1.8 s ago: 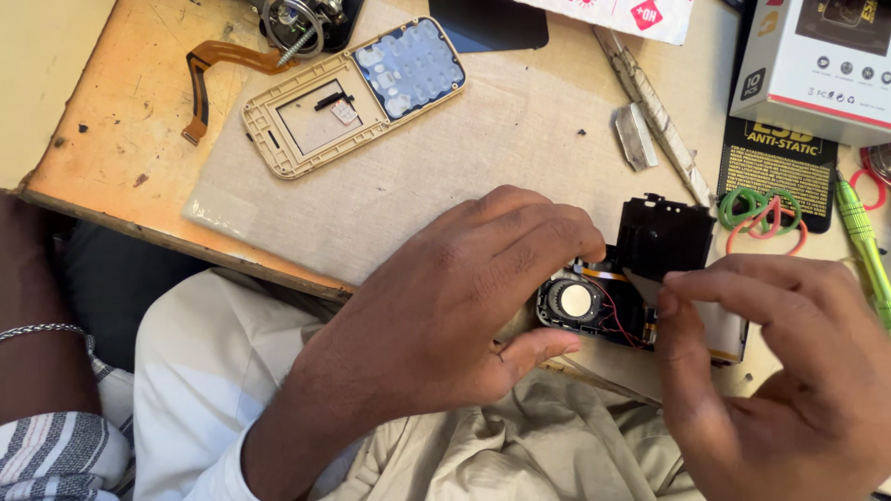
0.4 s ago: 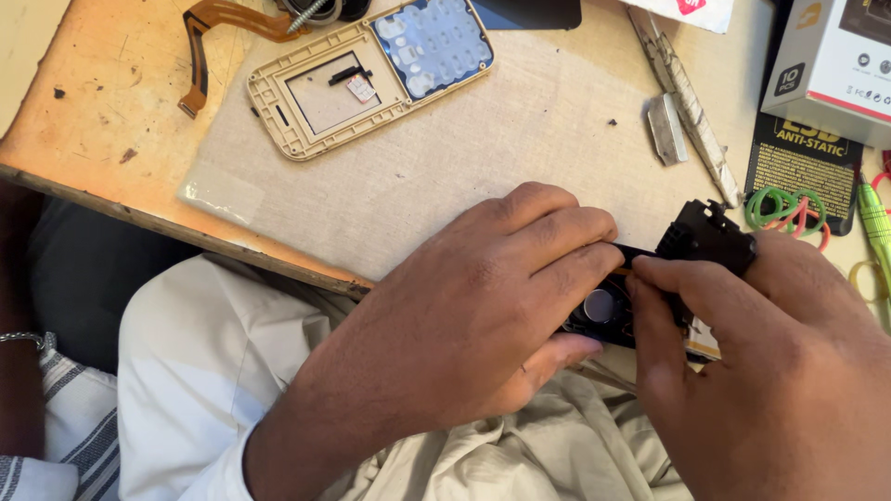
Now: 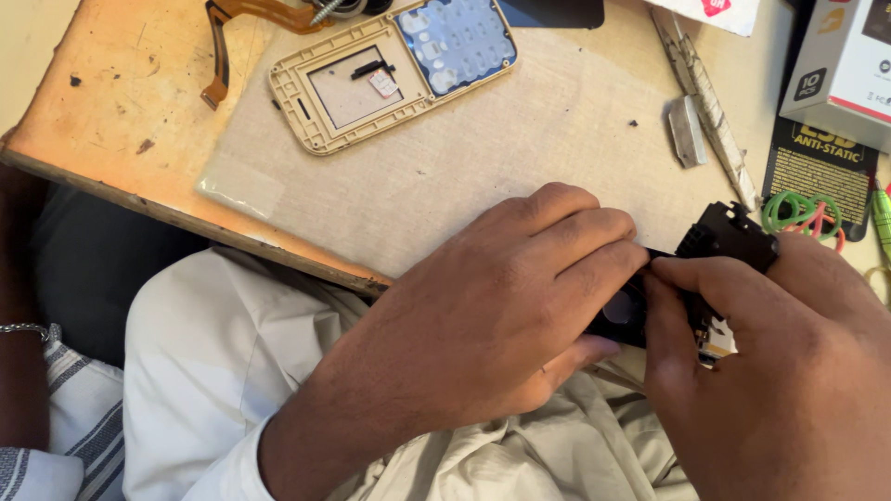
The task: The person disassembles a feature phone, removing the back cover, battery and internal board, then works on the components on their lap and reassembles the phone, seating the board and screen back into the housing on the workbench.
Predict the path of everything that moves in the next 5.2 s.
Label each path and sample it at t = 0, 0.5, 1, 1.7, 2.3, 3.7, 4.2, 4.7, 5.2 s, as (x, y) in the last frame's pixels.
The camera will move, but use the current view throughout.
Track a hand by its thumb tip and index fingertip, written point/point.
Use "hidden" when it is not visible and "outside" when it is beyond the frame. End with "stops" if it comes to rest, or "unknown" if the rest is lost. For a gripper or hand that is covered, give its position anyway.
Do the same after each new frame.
opened black feature phone with circuit board and screen: (651, 309) (652, 303) (675, 310) (688, 309) (685, 313) (692, 309) (691, 304) (688, 300) (687, 297)
left hand: (600, 371)/(635, 257) (596, 362)/(632, 264) (614, 360)/(613, 289) (616, 377)/(631, 289) (621, 354)/(648, 257) (600, 357)/(645, 271) (624, 373)/(678, 249) (633, 375)/(685, 229) (618, 373)/(660, 237)
right hand: (660, 294)/(674, 262) (666, 295)/(673, 265) (684, 303)/(689, 258) (726, 347)/(833, 228) (679, 365)/(707, 289) (743, 364)/(753, 251) (708, 367)/(698, 275) (660, 361)/(645, 287) (672, 361)/(643, 295)

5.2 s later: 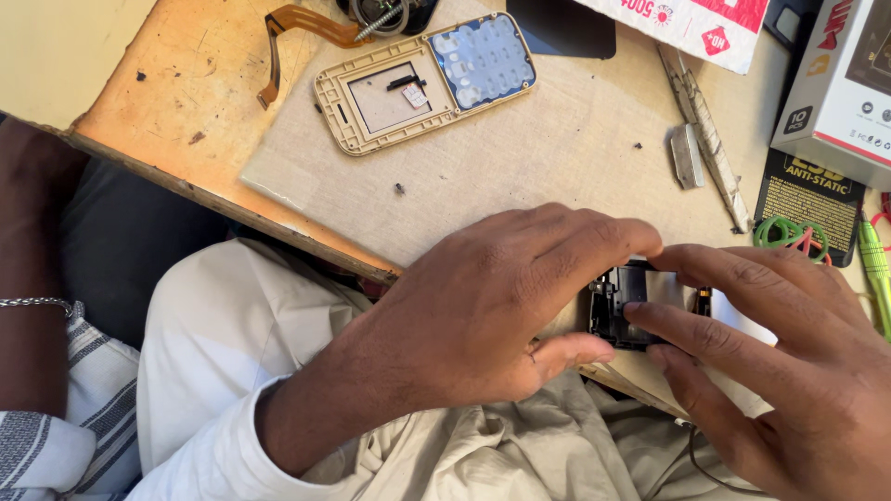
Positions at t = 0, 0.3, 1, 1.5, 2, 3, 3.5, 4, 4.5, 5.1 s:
left hand: (610, 373)/(652, 246) (611, 371)/(650, 230) (605, 376)/(613, 281) (613, 340)/(617, 316) (590, 356)/(577, 351) (604, 360)/(618, 337) (575, 349)/(580, 336) (594, 371)/(618, 318) (602, 393)/(639, 332) (603, 389)/(635, 321)
right hand: (662, 369)/(637, 305) (647, 359)/(633, 301) (642, 362)/(625, 311) (639, 362)/(636, 313) (645, 367)/(632, 322) (663, 376)/(652, 352) (655, 374)/(631, 335) (727, 376)/(795, 274) (729, 374)/(760, 297) (730, 373)/(757, 279)

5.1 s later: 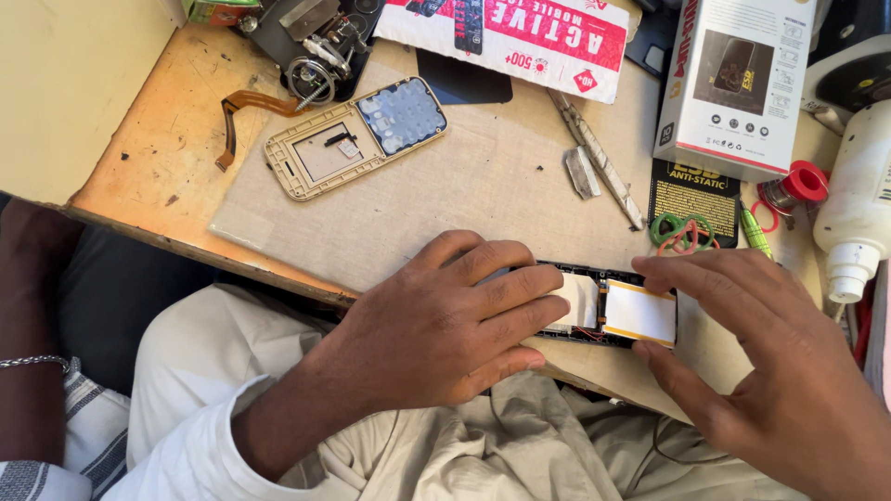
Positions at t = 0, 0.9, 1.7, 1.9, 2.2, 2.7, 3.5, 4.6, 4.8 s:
opened black feature phone with circuit board and screen: (588, 303) (592, 300) (594, 306) (593, 305) (591, 305) (592, 304) (606, 299) (593, 303) (590, 300)
left hand: (537, 374)/(554, 311) (532, 354)/(545, 272) (543, 353)/(575, 317) (545, 349)/(567, 299) (543, 342)/(569, 294) (546, 338)/(575, 275) (583, 333)/(621, 264) (584, 328)/(613, 232) (574, 324)/(599, 230)
right hand: (648, 349)/(650, 264) (595, 352)/(602, 297) (615, 364)/(621, 311) (621, 357)/(634, 302) (627, 353)/(626, 293) (649, 348)/(653, 277) (659, 328)/(678, 285) (615, 346)/(622, 310) (593, 346)/(603, 307)

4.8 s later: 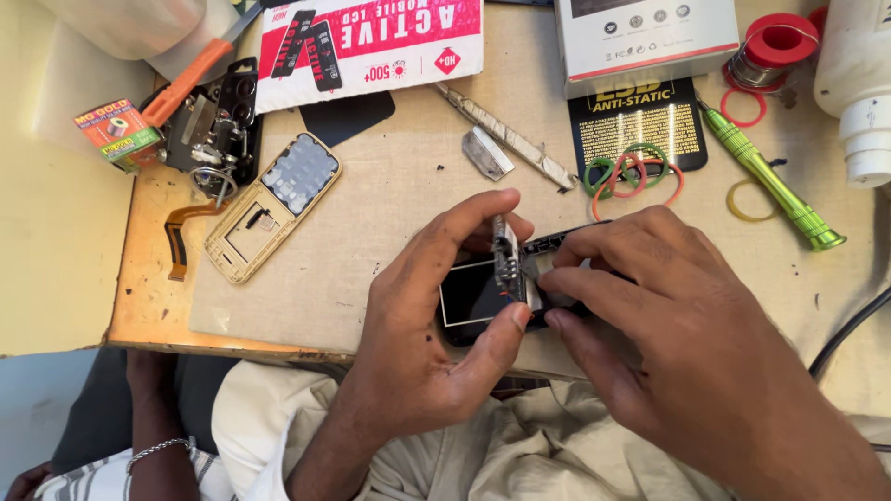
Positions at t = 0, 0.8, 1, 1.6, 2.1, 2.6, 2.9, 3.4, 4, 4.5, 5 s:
opened black feature phone with circuit board and screen: (532, 281) (531, 283) (532, 285) (533, 285) (543, 284) (549, 278) (550, 278) (551, 276) (551, 275) (592, 295) (621, 322)
left hand: (519, 313)/(500, 206) (516, 316)/(497, 213) (524, 317)/(499, 214) (525, 318)/(503, 218) (543, 317)/(506, 206) (537, 339)/(517, 278) (534, 341)/(525, 282) (542, 340)/(535, 279) (546, 334)/(533, 262) (552, 297)/(556, 256) (557, 301)/(560, 262)
right hand: (564, 327)/(554, 283) (564, 328)/(551, 287) (567, 324)/(553, 288) (553, 317)/(562, 294) (603, 301)/(604, 219) (623, 301)/(607, 233) (616, 297)/(618, 239) (615, 294)/(606, 245) (636, 297)/(589, 253) (680, 331)/(647, 301) (741, 340)/(740, 297)

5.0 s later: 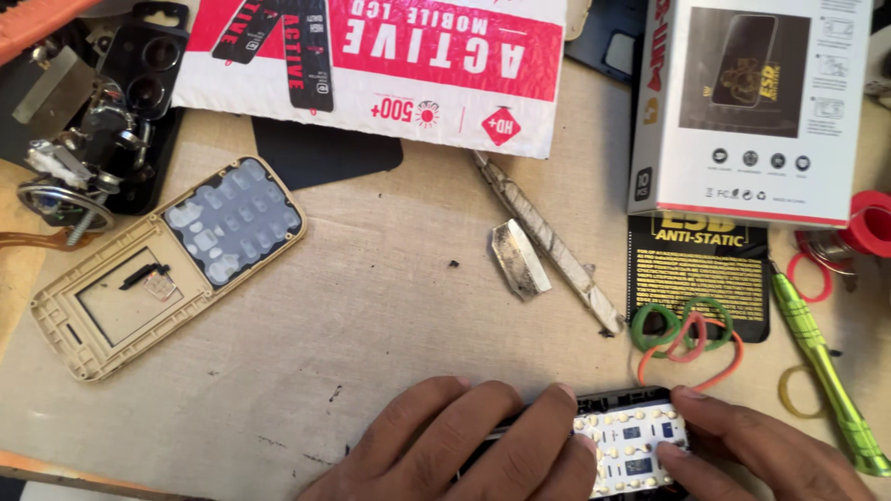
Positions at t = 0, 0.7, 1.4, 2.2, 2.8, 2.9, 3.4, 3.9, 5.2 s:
opened black feature phone with circuit board and screen: (585, 448) outside outside outside outside outside outside outside outside
left hand: (557, 483)/(575, 439) outside outside outside outside outside outside outside outside
right hand: (676, 458)/(679, 409) outside/(693, 446) outside outside outside outside outside outside outside

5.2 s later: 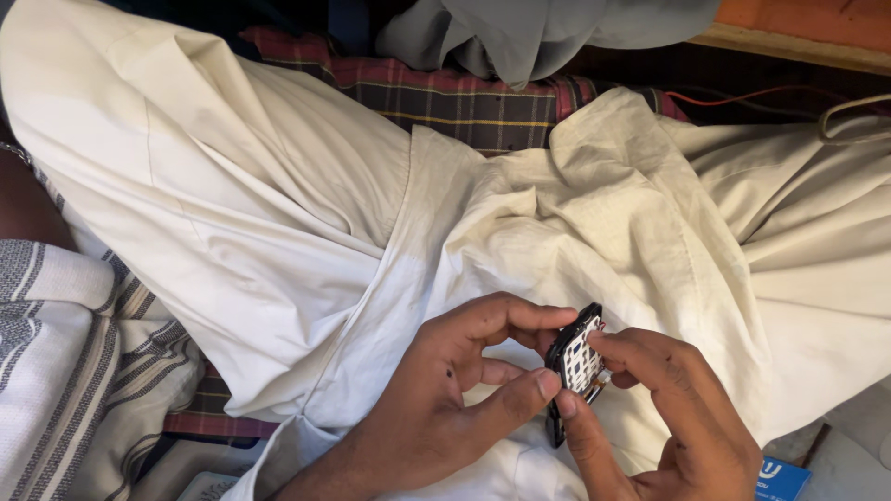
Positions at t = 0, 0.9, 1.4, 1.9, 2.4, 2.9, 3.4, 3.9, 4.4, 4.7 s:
opened black feature phone with circuit board and screen: (576, 373) (618, 378) (655, 412) (618, 369) (587, 371) (592, 387) (586, 373) (583, 385) stops
left hand: (547, 385)/(570, 323) (595, 410)/(610, 333) (610, 440)/(631, 355) (581, 415)/(610, 334) (581, 375)/(597, 313) (591, 352)/(604, 322) (583, 321)/(592, 298) (584, 349)/(597, 314) (596, 363)/(611, 321) (608, 385)/(619, 332)
right hand: (565, 389)/(599, 340) (624, 410)/(670, 335) (664, 447)/(720, 376) (605, 411)/(692, 343) (578, 388)/(622, 346) (609, 366)/(617, 337) (581, 382)/(573, 345) (579, 391)/(575, 373) (605, 384)/(633, 338) (611, 363)/(633, 341)

